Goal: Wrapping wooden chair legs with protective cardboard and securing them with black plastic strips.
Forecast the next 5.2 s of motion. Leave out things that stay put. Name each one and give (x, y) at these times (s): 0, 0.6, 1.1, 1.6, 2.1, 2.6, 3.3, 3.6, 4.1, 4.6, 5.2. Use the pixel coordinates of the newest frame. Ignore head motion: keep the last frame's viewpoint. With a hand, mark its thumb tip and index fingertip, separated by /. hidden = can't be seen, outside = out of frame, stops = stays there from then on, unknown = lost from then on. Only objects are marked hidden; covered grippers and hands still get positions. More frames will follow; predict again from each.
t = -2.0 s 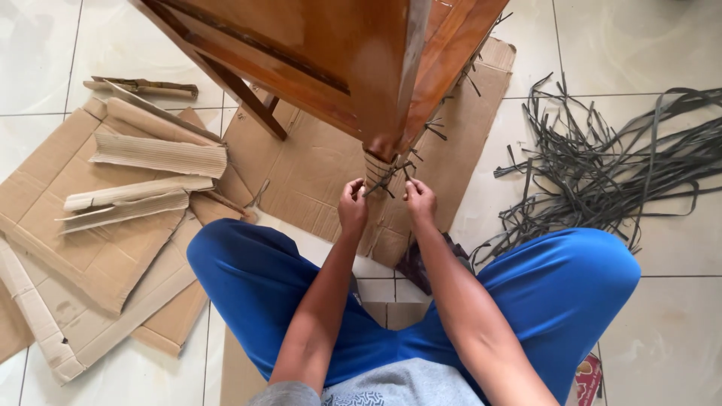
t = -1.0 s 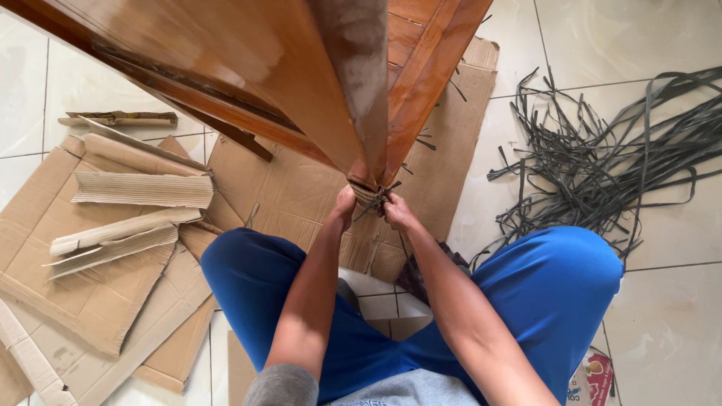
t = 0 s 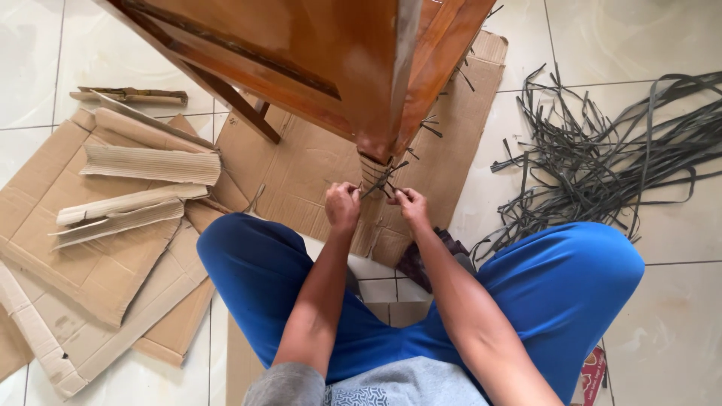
black plastic strip: (378, 186) (379, 216) (380, 220) (381, 215) (377, 217) (376, 211) (381, 211) (379, 212) (378, 207) (378, 205) (382, 215)
left hand: (357, 192)/(356, 190) (376, 210)/(374, 207) (383, 213)/(381, 213) (388, 219)/(383, 217) (374, 222)/(375, 220) (365, 205)/(373, 212) (380, 218)/(379, 210) (377, 217)/(378, 217) (361, 217)/(360, 217) (357, 211)/(358, 210) (382, 218)/(380, 213)
right hand: (399, 193)/(396, 190) (384, 221)/(387, 220) (384, 233)/(382, 230) (381, 214)/(383, 211) (380, 220)/(376, 218) (380, 218)/(380, 216) (385, 218)/(383, 214) (382, 223)/(377, 218) (395, 211)/(395, 208) (396, 206)/(399, 205) (395, 216)/(396, 216)

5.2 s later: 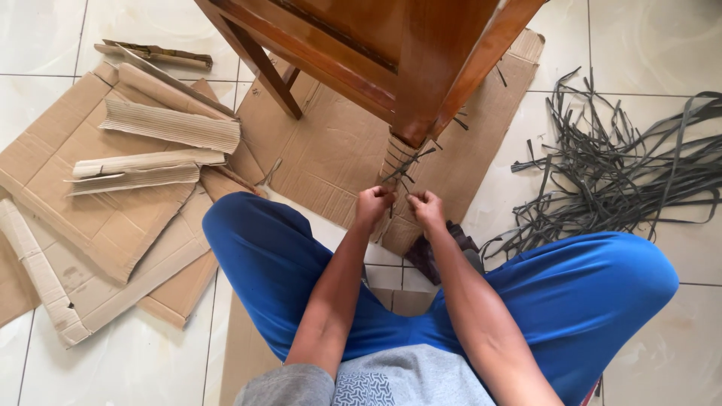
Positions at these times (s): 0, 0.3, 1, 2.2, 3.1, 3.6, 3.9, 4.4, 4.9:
right hand: (409, 197)/(410, 196) (396, 206)/(394, 206) (400, 193)/(401, 192) (397, 191)/(397, 189) (403, 188)/(400, 184) (400, 192)/(399, 188) (400, 192)/(397, 189) (399, 191)/(400, 191) (399, 179)/(401, 182)

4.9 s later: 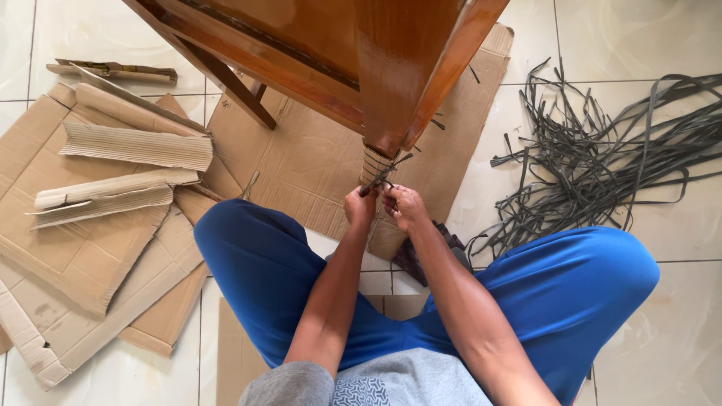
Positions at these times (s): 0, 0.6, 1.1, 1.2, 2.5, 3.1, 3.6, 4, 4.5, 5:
black plastic strip: (380, 187) (379, 187) (385, 176) (388, 175) stops
black plastic strip: hidden hidden hidden hidden (514, 247) (560, 250) (551, 260) (471, 216) (437, 202) (426, 168)
left hand: (375, 193)/(374, 191) (378, 189)/(375, 189) (390, 190)/(383, 183) (391, 188)/(386, 181) (479, 242)/(478, 238) (476, 237)/(475, 234) (480, 240)/(477, 236) (472, 211)/(467, 213) (435, 197)/(433, 196) (412, 196)/(404, 192)
right hand: (384, 186)/(387, 189) (380, 198)/(382, 194) (407, 178)/(407, 173) (419, 173)/(416, 170) (514, 243)/(523, 242) (557, 247)/(572, 245) (551, 263)/(559, 259) (471, 231)/(468, 221) (449, 219)/(452, 214) (433, 197)/(432, 195)

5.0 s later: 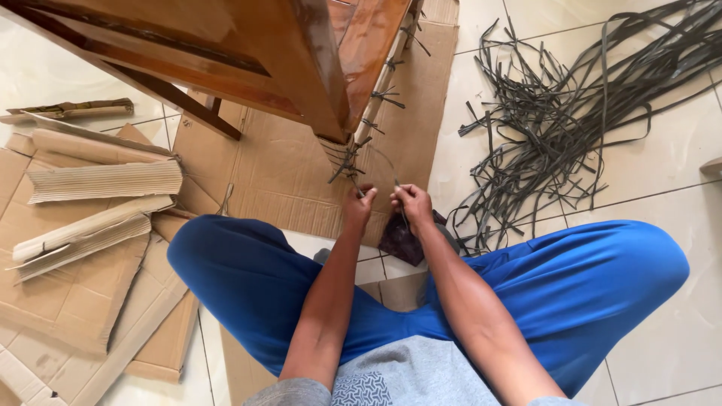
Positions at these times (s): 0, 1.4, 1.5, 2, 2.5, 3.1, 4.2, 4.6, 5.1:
black plastic strip: (386, 161) (342, 178) (340, 178) (347, 174) (346, 195) (347, 204) (343, 198) stops
left hand: (378, 191)/(371, 188) (317, 194)/(318, 193) (316, 192)/(315, 192) (322, 179)/(318, 179) (338, 193)/(335, 192) (348, 200)/(343, 198) (339, 211)/(342, 205) (338, 200)/(339, 197) (319, 190)/(333, 192)
right hand: (396, 189)/(395, 187) (354, 173)/(347, 169) (352, 175)/(343, 167) (362, 179)/(363, 178) (361, 200)/(357, 197) (353, 215)/(350, 212) (334, 192)/(339, 194) (350, 198)/(344, 197) (346, 196)/(343, 194)

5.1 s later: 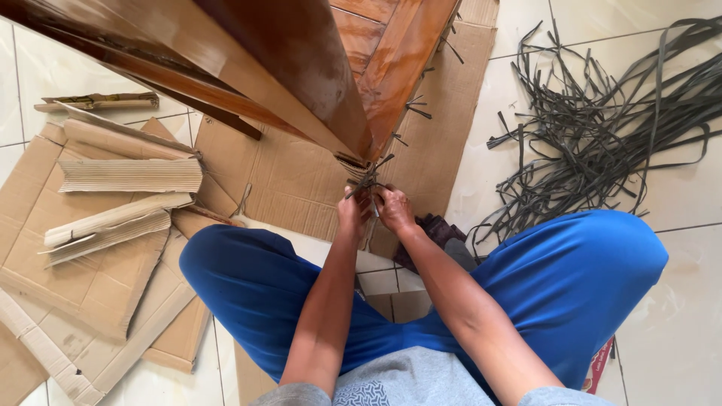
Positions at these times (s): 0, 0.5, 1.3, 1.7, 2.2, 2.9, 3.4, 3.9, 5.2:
left hand: (347, 188)/(361, 190) (366, 198)/(368, 195) (357, 200)/(357, 201) (354, 200)/(357, 201) (375, 207)/(371, 205) (382, 210)/(380, 205) (379, 213)/(379, 206) (363, 191)/(369, 193) (375, 191)/(375, 194)
right hand: (374, 197)/(372, 194) (376, 198)/(378, 192) (386, 196)/(385, 193) (389, 190)/(389, 190) (385, 203)/(387, 201) (382, 199)/(386, 196) (383, 199)/(381, 195) (383, 199)/(382, 195) (380, 194)/(381, 192)

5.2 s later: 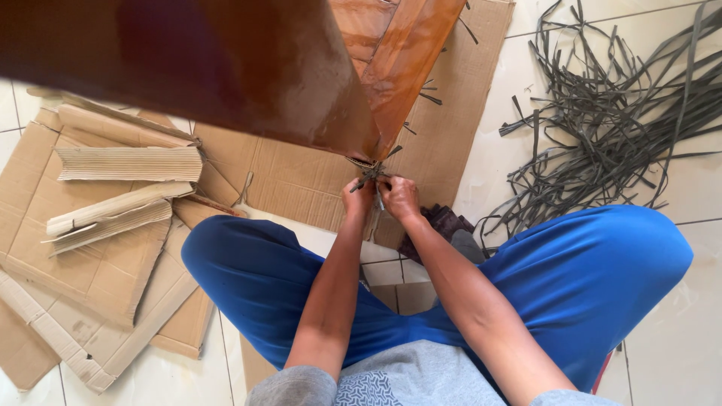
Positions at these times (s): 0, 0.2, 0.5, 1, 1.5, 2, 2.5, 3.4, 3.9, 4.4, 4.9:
left hand: (372, 180)/(372, 183) (370, 181)/(372, 182) (370, 183)/(373, 188) (369, 181)/(373, 188) (375, 187)/(373, 182) (372, 183)/(370, 182) (362, 178)/(363, 180) (371, 178)/(374, 181) (366, 178)/(370, 180) (367, 175)/(362, 176) (369, 175)/(363, 170)
right hand: (377, 183)/(378, 182) (378, 181)/(383, 177) (379, 183)/(380, 179) (379, 184)/(376, 182) (380, 186)/(376, 182) (379, 184)/(376, 180) (376, 187)/(376, 188) (379, 190)/(377, 191) (378, 195)/(374, 193) (375, 198)/(373, 198) (389, 197)/(391, 196)

